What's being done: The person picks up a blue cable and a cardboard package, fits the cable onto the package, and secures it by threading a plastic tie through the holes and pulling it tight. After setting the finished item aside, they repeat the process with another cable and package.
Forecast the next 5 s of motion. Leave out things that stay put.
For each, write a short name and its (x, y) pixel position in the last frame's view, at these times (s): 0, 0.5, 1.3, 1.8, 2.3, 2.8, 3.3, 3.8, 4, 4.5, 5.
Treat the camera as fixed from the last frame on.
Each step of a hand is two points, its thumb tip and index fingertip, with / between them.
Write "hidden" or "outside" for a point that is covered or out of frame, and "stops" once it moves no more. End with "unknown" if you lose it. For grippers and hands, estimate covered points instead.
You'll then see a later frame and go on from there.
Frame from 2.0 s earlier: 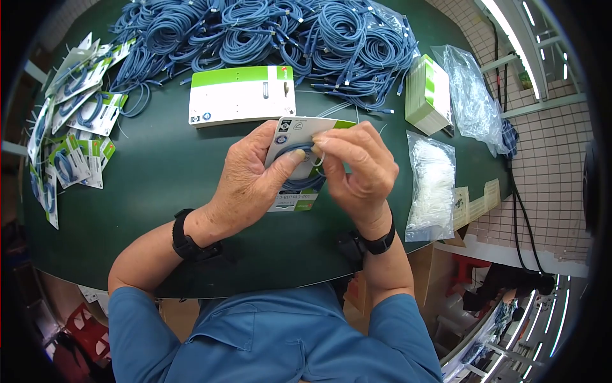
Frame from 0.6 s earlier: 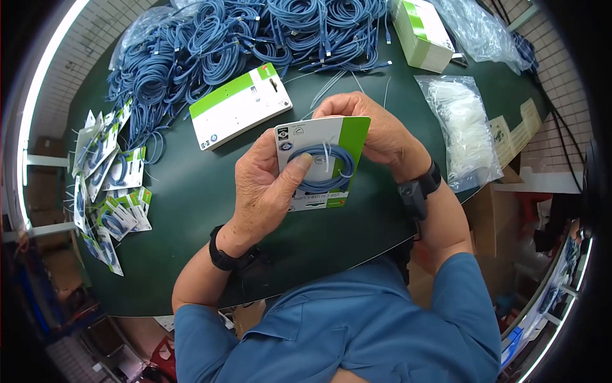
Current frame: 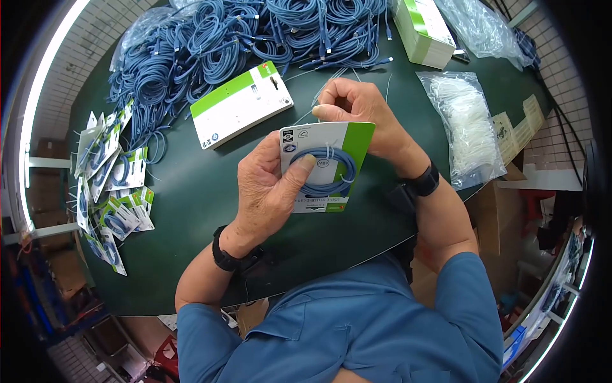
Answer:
green and white cardboard package: (323, 168) (319, 169) (298, 150) (298, 135) (313, 134) (318, 123) (119, 138) (79, 191) stops
coiled blue cable: (322, 170) (313, 177) (297, 146) (299, 132) (314, 135) (319, 125) (110, 136) (80, 194) stops
white plastic zip tie: (328, 149) (318, 117) (299, 109) (286, 104) hidden hidden hidden hidden hidden hidden hidden
coiled blue cable: (153, 146) (153, 146) (153, 146) (153, 146) (153, 146) (153, 146) (153, 146) (153, 146) (153, 146) (129, 124) (224, 110)
left hand: (308, 158)/(309, 135) (312, 164)/(301, 142) (260, 118)/(261, 103) (252, 111)/(269, 108) (274, 122)/(282, 115) (306, 172)/(293, 137) (93, 175)/(91, 162) (154, 151)/(127, 135) (162, 145)/(140, 126) (125, 123)/(118, 112) (187, 104)/(198, 93)
right hand: (314, 116)/(327, 116) (319, 100)/(334, 100) (288, 143)/(281, 131) (306, 111)/(289, 105) (315, 106)/(301, 104) (329, 102)/(309, 94) (312, 105)/(295, 108) (298, 116)/(287, 126) (297, 120)/(289, 130) (298, 123)/(290, 135) (308, 127)/(304, 126)

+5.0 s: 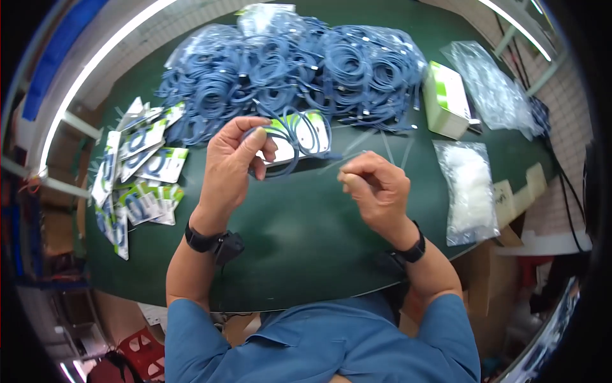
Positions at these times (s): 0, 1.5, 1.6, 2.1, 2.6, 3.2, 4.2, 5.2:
coiled blue cable: (285, 144) (339, 166) (340, 170) (330, 161) (352, 142) (327, 164) (326, 191) (324, 192)
left hand: (259, 129)/(268, 123) (338, 173)/(340, 144) (341, 175)/(341, 147) (325, 151)/(327, 134) (329, 153)/(340, 139) (288, 139)/(312, 140) (324, 172)/(333, 167) (322, 187)/(326, 173)
right hand: (346, 172)/(343, 171) (350, 177)/(350, 168) (349, 178)/(350, 169) (346, 160)/(334, 152) (373, 143)/(359, 131) (347, 158)/(330, 152) (335, 172)/(337, 196) (331, 188)/(336, 202)

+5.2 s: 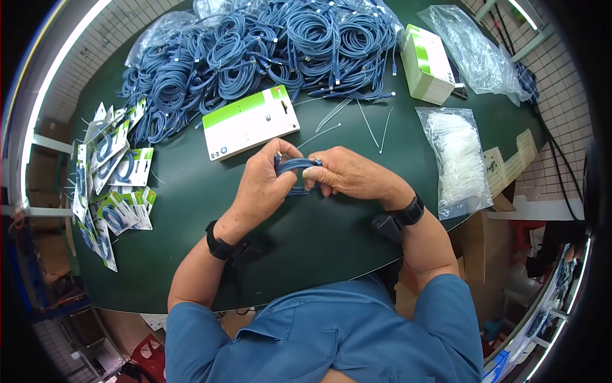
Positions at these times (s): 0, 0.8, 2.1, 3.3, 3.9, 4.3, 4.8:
coiled blue cable: (296, 176) (312, 133) (304, 153) (315, 120) (331, 103) (300, 134) (303, 122)
green and white cardboard package: (250, 122) (250, 122) (250, 122) (254, 118) (249, 109) (300, 177) (272, 176)
left hand: (294, 170)/(297, 155) (336, 175)/(341, 128) (304, 189)/(320, 180) (252, 148)/(247, 99) (231, 127)/(233, 110) (289, 189)/(292, 185) (300, 213)/(297, 190)
right hand: (303, 172)/(311, 186) (326, 129)/(319, 145) (330, 179)/(321, 167) (327, 153)/(327, 142) (334, 137)/(334, 125) (315, 160)/(315, 148) (303, 153)/(305, 144)

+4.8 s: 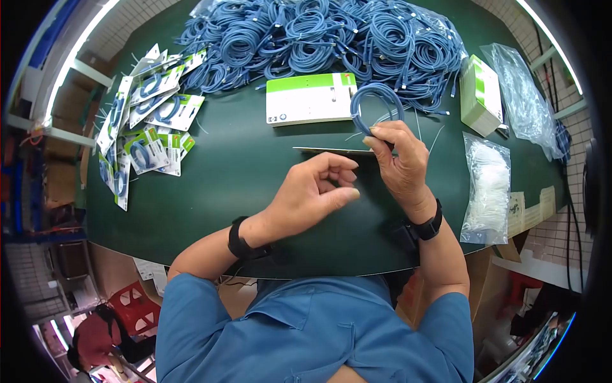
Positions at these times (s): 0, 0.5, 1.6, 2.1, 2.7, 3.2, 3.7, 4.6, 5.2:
coiled blue cable: (377, 110) (360, 124) (339, 134) (340, 137) (340, 135) (303, 95) (294, 89) (341, 146) (369, 193)
green and white cardboard package: (335, 150) (340, 147) (336, 141) (339, 146) (339, 143) (315, 104) (310, 97) (350, 147) (377, 181)
white plastic zip tie: (355, 135) (355, 135) (355, 135) (355, 135) (355, 135) (355, 135) (369, 139) (419, 111) (412, 105)
left hand: (354, 192)/(355, 171) (330, 165)/(336, 155) (335, 134)/(334, 129) (337, 135)/(336, 130) (338, 138)/(335, 128) (301, 99)/(299, 93) (291, 89)/(288, 84) (332, 151)/(330, 132) (361, 190)/(370, 170)
right hand: (368, 138)/(374, 129) (364, 158)/(368, 146) (345, 167)/(345, 152) (350, 170)/(346, 153) (350, 169)/(346, 154) (381, 129)/(383, 119) (377, 144)/(384, 141) (419, 111)/(411, 103) (415, 115)/(411, 113)

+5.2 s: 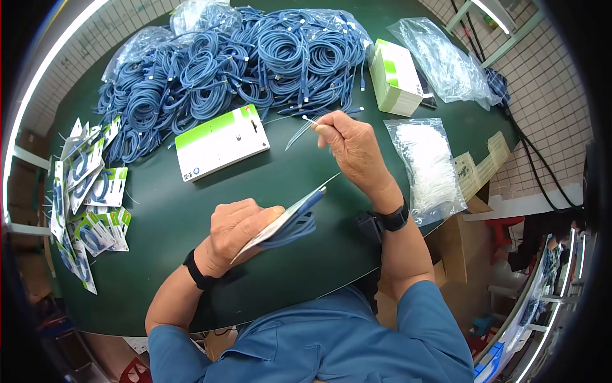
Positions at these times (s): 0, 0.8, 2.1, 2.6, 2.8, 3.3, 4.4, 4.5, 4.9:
coiled blue cable: (287, 228) (350, 262) (350, 253) (233, 147) (241, 129) (257, 132) stops
green and white cardboard package: (287, 216) (304, 258) (302, 255) (243, 144) (253, 129) (267, 130) stops
white plastic zip tie: (311, 121) (317, 206) (301, 223) (247, 198) (257, 181) (269, 186) (277, 194) (275, 195) (274, 189)
left hand: (280, 226)/(279, 207) (289, 260)/(300, 246) (295, 251)/(302, 237) (229, 153)/(221, 132) (238, 136)/(230, 124) (249, 135)/(245, 121) (257, 137)/(245, 115) stops
right hand: (318, 129)/(314, 128) (302, 214)/(304, 205) (303, 233)/(301, 226) (313, 157)/(322, 136) (278, 180)/(274, 175) (279, 178)/(269, 176) (277, 174)/(274, 172) stops

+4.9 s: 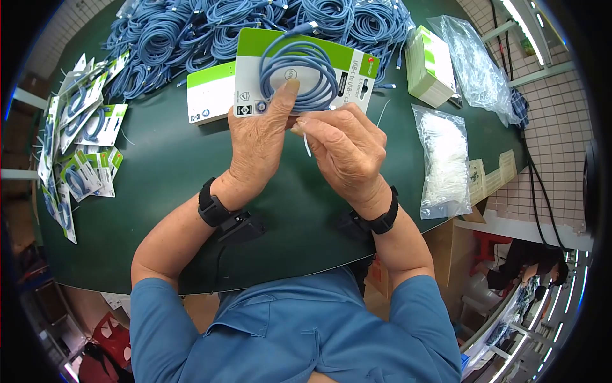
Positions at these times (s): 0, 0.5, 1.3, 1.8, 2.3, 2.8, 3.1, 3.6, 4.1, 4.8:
coiled blue cable: (298, 78) (308, 91) (313, 97) (323, 94) (316, 83) (316, 84) (316, 80) (319, 82) (318, 81) (327, 90)
green and white cardboard package: (305, 78) (313, 97) (319, 101) (326, 92) (321, 82) (321, 82) (319, 79) (323, 79) (323, 79) (330, 89)
white plastic zip tie: (306, 142) (327, 110) (327, 107) (330, 123) (307, 148) (303, 151) (307, 148) (318, 148) (320, 150) (345, 100)
left hand: (293, 79)/(285, 61) (307, 98)/(306, 91) (310, 100)/(313, 91) (312, 101)/(310, 89) (306, 89)/(301, 80) (307, 90)/(304, 86) (308, 86)/(305, 83) (309, 86)/(307, 79) (308, 84)/(305, 75) (319, 100)/(319, 89)
right hand: (307, 126)/(306, 121) (316, 121)/(323, 116) (318, 112)/(329, 110) (326, 120)/(334, 118) (306, 139)/(311, 131) (303, 142)/(307, 131) (305, 138)/(311, 129) (310, 135)/(317, 130) (306, 143)/(315, 136) (330, 115)/(340, 108)

